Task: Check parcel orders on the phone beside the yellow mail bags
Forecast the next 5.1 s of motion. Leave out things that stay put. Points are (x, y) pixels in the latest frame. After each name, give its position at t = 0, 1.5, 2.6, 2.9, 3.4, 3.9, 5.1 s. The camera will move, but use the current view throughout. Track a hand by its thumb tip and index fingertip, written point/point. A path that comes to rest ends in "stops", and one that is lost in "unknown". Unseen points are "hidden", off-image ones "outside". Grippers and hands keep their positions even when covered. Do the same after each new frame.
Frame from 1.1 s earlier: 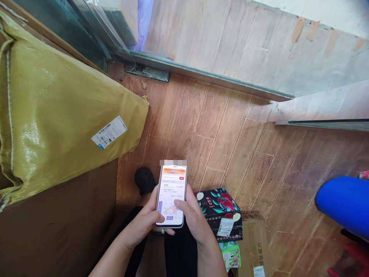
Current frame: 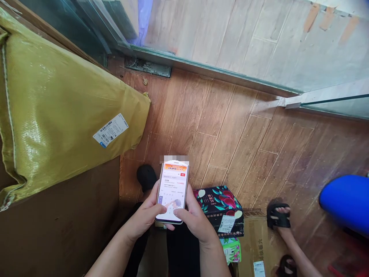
left hand: (167, 211)/(167, 178) (157, 214)/(166, 178) (157, 209)/(166, 178) (156, 207)/(165, 175) (154, 199)/(163, 174) (152, 197)/(162, 175) (151, 196)/(163, 175)
right hand: (174, 208)/(174, 179) (179, 187)/(171, 183) (178, 186)/(172, 183) (177, 185)/(172, 182) (177, 181)/(170, 181) (173, 185)/(169, 180) (176, 179)/(169, 181)

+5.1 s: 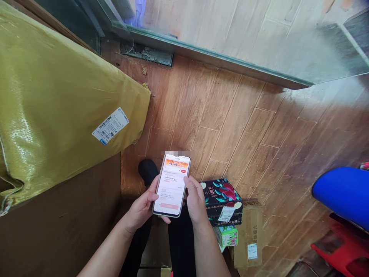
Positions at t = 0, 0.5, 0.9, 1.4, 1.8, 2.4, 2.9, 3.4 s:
smartphone: (172, 185) (171, 185) (168, 182) (167, 181) (167, 181) (167, 181) (167, 182) (175, 196)
left hand: (157, 194)/(167, 172) (158, 195)/(167, 172) (155, 192)/(164, 169) (154, 192)/(162, 169) (154, 191)/(160, 168) (154, 191)/(163, 169) (154, 191)/(161, 167) (160, 195)/(173, 185)
right hand: (182, 177)/(174, 178) (177, 179)/(173, 175) (168, 191)/(169, 175) (173, 190)/(169, 175) (169, 200)/(168, 176) (174, 181)/(167, 178) (179, 179)/(167, 178) (207, 191)/(169, 170)

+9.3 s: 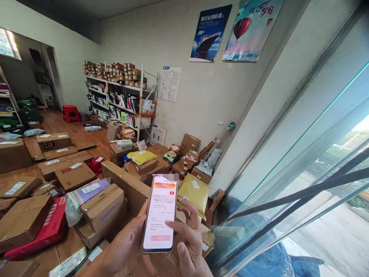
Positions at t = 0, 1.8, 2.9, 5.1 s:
smartphone: (160, 215) (162, 226) (158, 218) (159, 219)
left hand: (144, 214)/(156, 193) (149, 224)/(156, 204) (146, 216)/(152, 198) (146, 216)/(154, 197)
right hand: (179, 245)/(168, 223) (168, 209)/(170, 194) (175, 252)/(167, 225) (170, 216)/(165, 207)

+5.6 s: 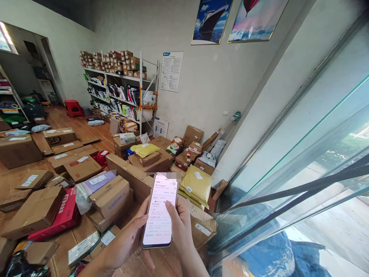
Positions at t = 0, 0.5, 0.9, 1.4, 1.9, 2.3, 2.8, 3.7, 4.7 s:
smartphone: (160, 211) (157, 214) (157, 214) (159, 221) (159, 220) (160, 220) (157, 216) (155, 213) (155, 212)
right hand: (166, 201)/(161, 203) (164, 204)/(159, 206) (173, 198)/(164, 193) (160, 192)/(170, 182) (170, 194)/(173, 183) (181, 193)/(174, 182) (171, 247)/(165, 208) (175, 259)/(165, 227) (178, 240)/(167, 212)

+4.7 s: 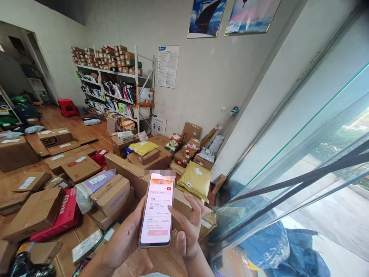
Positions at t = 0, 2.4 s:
smartphone: (157, 209) (202, 221)
left hand: (139, 208)/(154, 191) (180, 199)/(180, 200)
right hand: (182, 235)/(170, 208) (208, 215)/(198, 213)

